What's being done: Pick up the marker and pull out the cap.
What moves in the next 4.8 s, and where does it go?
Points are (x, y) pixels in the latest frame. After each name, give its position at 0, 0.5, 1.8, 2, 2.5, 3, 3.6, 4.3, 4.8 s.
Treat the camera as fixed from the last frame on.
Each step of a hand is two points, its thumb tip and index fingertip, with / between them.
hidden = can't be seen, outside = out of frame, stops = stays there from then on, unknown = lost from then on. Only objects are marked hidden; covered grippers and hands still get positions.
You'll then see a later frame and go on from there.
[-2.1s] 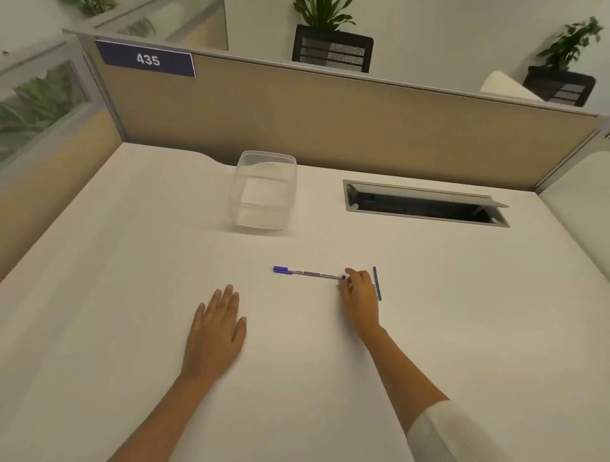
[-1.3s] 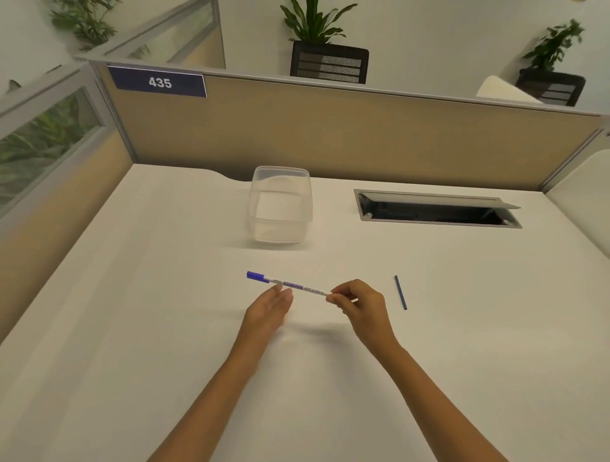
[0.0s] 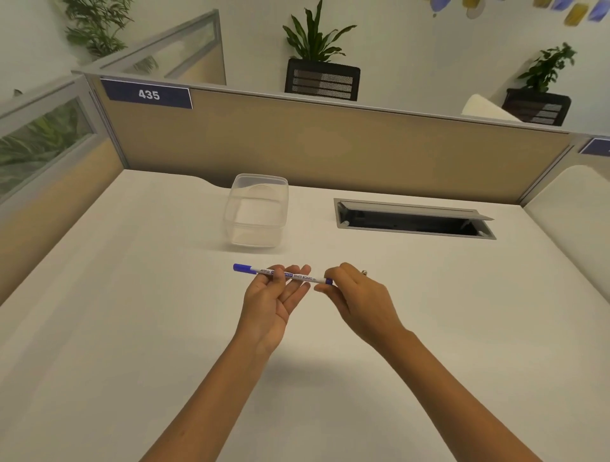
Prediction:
white marker with blue cap: (283, 274) (283, 270) (275, 272) (276, 273) (276, 273) (274, 273) (270, 274) (261, 277) (291, 262)
small blue end cap: hidden hidden hidden hidden hidden hidden (326, 279) (323, 289) (320, 290)
left hand: (282, 268)/(290, 266) (290, 267)/(292, 264) (279, 268)/(280, 264) (280, 269)/(280, 265) (281, 270)/(281, 265) (278, 270)/(279, 267) (274, 270)/(275, 266) (267, 277)/(268, 275) (287, 264)/(292, 264)
right hand: (319, 287)/(328, 288) (332, 269)/(341, 299) (326, 270)/(324, 290) (325, 265)/(325, 298) (324, 270)/(326, 295) (322, 279)/(320, 277) (319, 283)/(325, 274) (331, 299)/(328, 299) (330, 296)/(328, 297)

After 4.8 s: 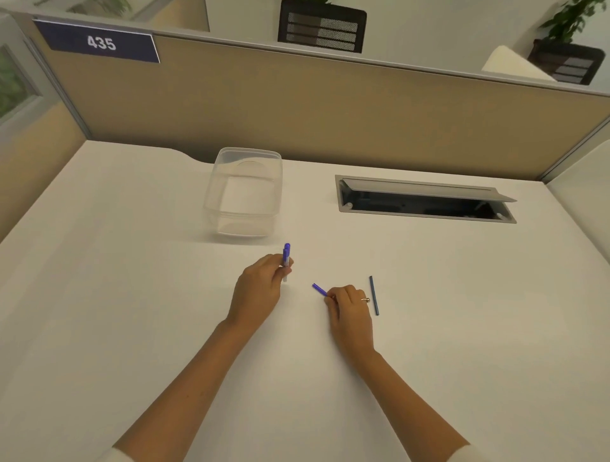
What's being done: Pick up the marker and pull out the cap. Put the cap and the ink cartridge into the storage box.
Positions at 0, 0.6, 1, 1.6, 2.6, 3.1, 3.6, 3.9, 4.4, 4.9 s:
white marker with blue cap: (286, 262) (276, 265) (264, 239) (259, 248) (271, 264) (233, 250) (208, 288) (204, 287) (196, 272) (198, 265)
thin dark blue ink cartridge: hidden hidden hidden hidden hidden (292, 272) (292, 272) (292, 272) (274, 264) (241, 182)
left hand: (282, 265)/(288, 264) (273, 268)/(280, 269) (271, 243)/(276, 242) (269, 253)/(273, 250) (270, 267)/(275, 267) (237, 246)/(245, 257) (213, 287)/(217, 286) (207, 286)/(213, 284) (200, 273)/(204, 268) (201, 266)/(207, 262)
right hand: (331, 297)/(329, 298) (332, 298)/(331, 299) (332, 298)/(331, 300) (332, 298)/(330, 300) (332, 298)/(330, 300) (332, 298)/(332, 300) (342, 291)/(339, 292) (316, 277)/(312, 276) (285, 269)/(281, 265) (248, 183)/(249, 186)

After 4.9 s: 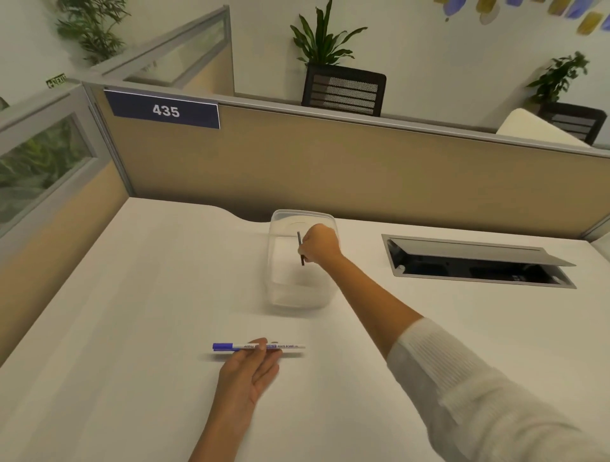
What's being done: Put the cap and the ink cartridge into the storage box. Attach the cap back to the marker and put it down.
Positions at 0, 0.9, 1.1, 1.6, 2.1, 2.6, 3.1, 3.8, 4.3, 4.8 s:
white marker with blue cap: (258, 347) (260, 348) (261, 353) (261, 379) (321, 390) (364, 395) (364, 393) (316, 398) (315, 396) (320, 400)
small blue end cap: (406, 379) (406, 379) (406, 379) (406, 379) hidden hidden hidden (398, 377) (377, 400) (381, 402)
thin dark blue ink cartridge: hidden hidden hidden (457, 383) (445, 384) (462, 384) hidden hidden hidden hidden
left hand: (263, 348)/(268, 342) (266, 350)/(270, 345) (269, 355)/(272, 349) (269, 380)/(273, 374) (330, 391)/(331, 384) (373, 395)/(375, 386) (370, 394)/(377, 386) (326, 399)/(326, 392) (321, 397)/(324, 392) (326, 397)/(329, 394)
right hand: (306, 250)/(308, 253) (351, 241)/(350, 250) (402, 293)/(396, 287) (467, 390)/(465, 397) (444, 387)/(435, 380) (459, 379)/(450, 373) (421, 387)/(435, 357) (405, 386)/(402, 382) (386, 401)/(375, 400) (385, 402)/(378, 396)

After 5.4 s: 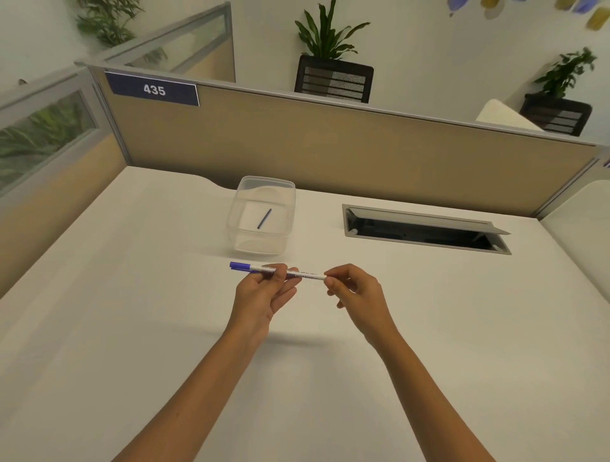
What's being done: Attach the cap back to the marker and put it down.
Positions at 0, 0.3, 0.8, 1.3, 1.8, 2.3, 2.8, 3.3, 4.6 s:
white marker with blue cap: (278, 271) (286, 261) (288, 258) (284, 255) (286, 254) (289, 262) (295, 260) (306, 288) (302, 299)
left hand: (283, 266)/(288, 267) (288, 255)/(293, 254) (290, 254)/(296, 251) (288, 252)/(293, 248) (287, 250)/(293, 247) (292, 258)/(298, 255) (296, 256)/(303, 253) (262, 269)/(273, 275) (267, 299)/(272, 290)
right hand: (327, 276)/(324, 278) (343, 261)/(337, 276) (346, 259)/(336, 275) (344, 258)/(331, 275) (344, 269)/(337, 266) (348, 266)/(342, 272) (350, 269)/(347, 268) (354, 281)/(351, 280) (336, 304)/(333, 295)

